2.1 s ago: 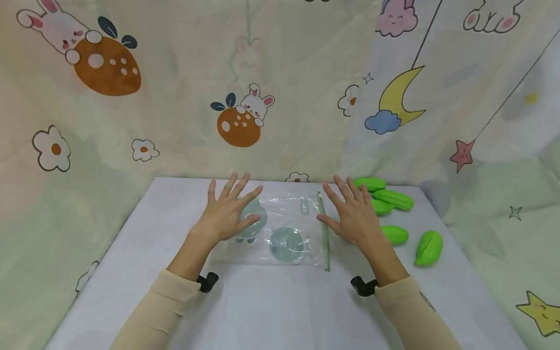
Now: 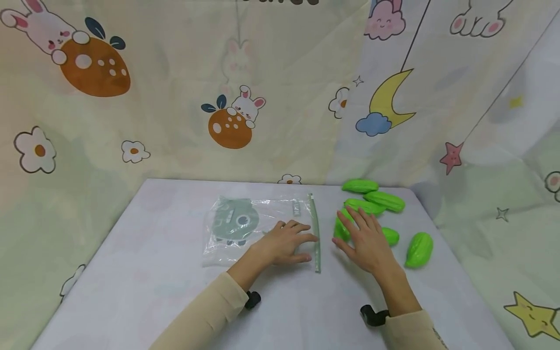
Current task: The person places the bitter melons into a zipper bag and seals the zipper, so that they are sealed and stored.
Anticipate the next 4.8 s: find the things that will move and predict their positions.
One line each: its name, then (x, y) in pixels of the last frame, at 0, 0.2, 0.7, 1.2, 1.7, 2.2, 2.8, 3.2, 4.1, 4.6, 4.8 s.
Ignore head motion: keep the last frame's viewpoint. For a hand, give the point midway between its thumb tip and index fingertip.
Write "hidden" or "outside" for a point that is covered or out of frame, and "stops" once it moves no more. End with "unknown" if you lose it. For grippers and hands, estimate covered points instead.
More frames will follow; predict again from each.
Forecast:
left hand: (317, 250) (318, 252) (321, 253) (315, 254) (310, 253) (308, 253) (306, 253) (302, 256) (297, 262) stops

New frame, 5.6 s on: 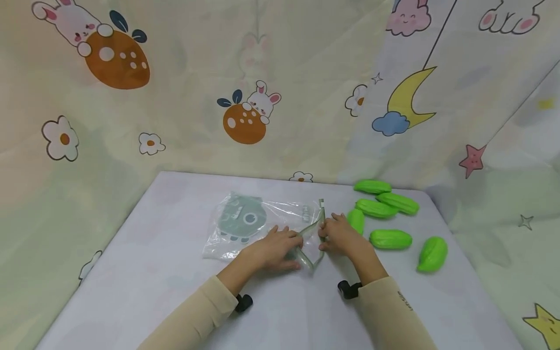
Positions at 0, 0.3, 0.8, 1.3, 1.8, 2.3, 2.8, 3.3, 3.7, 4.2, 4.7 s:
left hand: (302, 261) (300, 257) (300, 246) (301, 246) (300, 243) stops
right hand: (321, 244) (324, 246) (325, 248) (324, 247) (323, 245) (322, 243) (322, 242) (322, 238) (329, 229) (345, 222) (350, 218)

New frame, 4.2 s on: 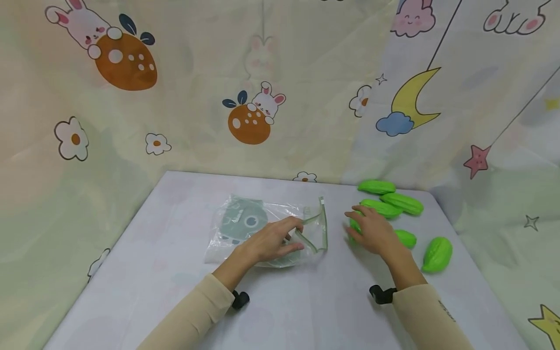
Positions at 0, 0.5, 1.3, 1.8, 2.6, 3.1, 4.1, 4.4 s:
green bitter melon: (357, 227) (357, 227) (357, 226) (355, 224) (350, 222) (350, 219) (341, 219) (335, 221)
right hand: (349, 222) (354, 218) (356, 224) (356, 226) (353, 227) (352, 223) (344, 223) (338, 226)

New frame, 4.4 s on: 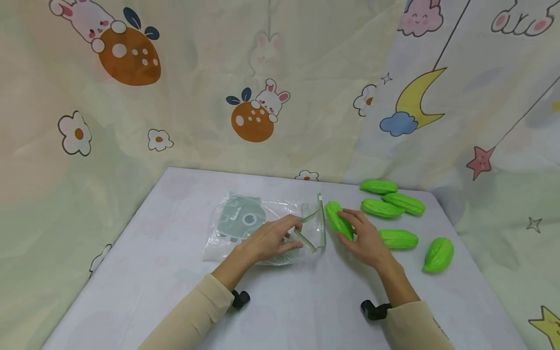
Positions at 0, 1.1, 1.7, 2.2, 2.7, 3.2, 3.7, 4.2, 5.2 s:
green bitter melon: (339, 221) (326, 223) (322, 220) (320, 219) (317, 218) (315, 218) (313, 218) (309, 219) (302, 218)
right hand: (341, 225) (327, 229) (330, 226) (332, 227) (330, 226) (328, 226) (330, 225) (332, 225) (353, 230)

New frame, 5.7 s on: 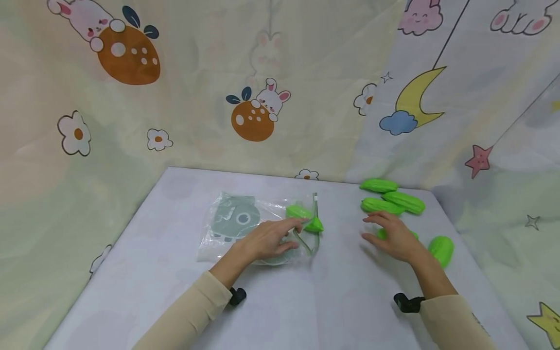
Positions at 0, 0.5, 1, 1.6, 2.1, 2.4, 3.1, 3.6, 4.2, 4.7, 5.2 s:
green bitter melon: (397, 237) (397, 237) (395, 238) (395, 238) (388, 239) (384, 238) (373, 231) (358, 221) (345, 218) (333, 218) (332, 219)
left hand: (303, 239) (300, 240) (299, 238) (299, 240) (298, 242) (299, 241) (300, 240) (302, 235) (302, 235) (306, 228) (309, 229)
right hand: (367, 230) (380, 235) (387, 239) (391, 243) (386, 241) (382, 241) (373, 237) (357, 229) (345, 224) (333, 224) (334, 223)

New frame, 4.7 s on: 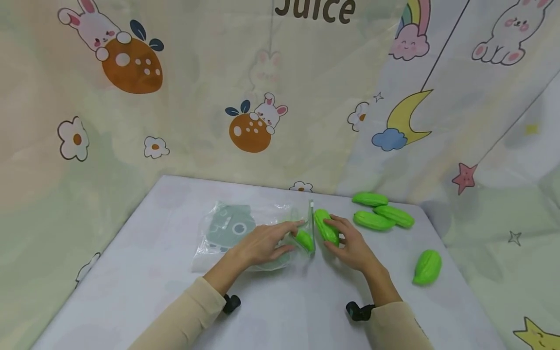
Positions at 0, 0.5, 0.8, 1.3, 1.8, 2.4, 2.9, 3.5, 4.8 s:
green bitter melon: (326, 227) (326, 229) (323, 228) (321, 233) (317, 235) (309, 237) (305, 238) stops
right hand: (327, 234) (327, 233) (325, 234) (324, 239) (323, 240) (315, 242) (316, 244) (338, 241) (387, 252)

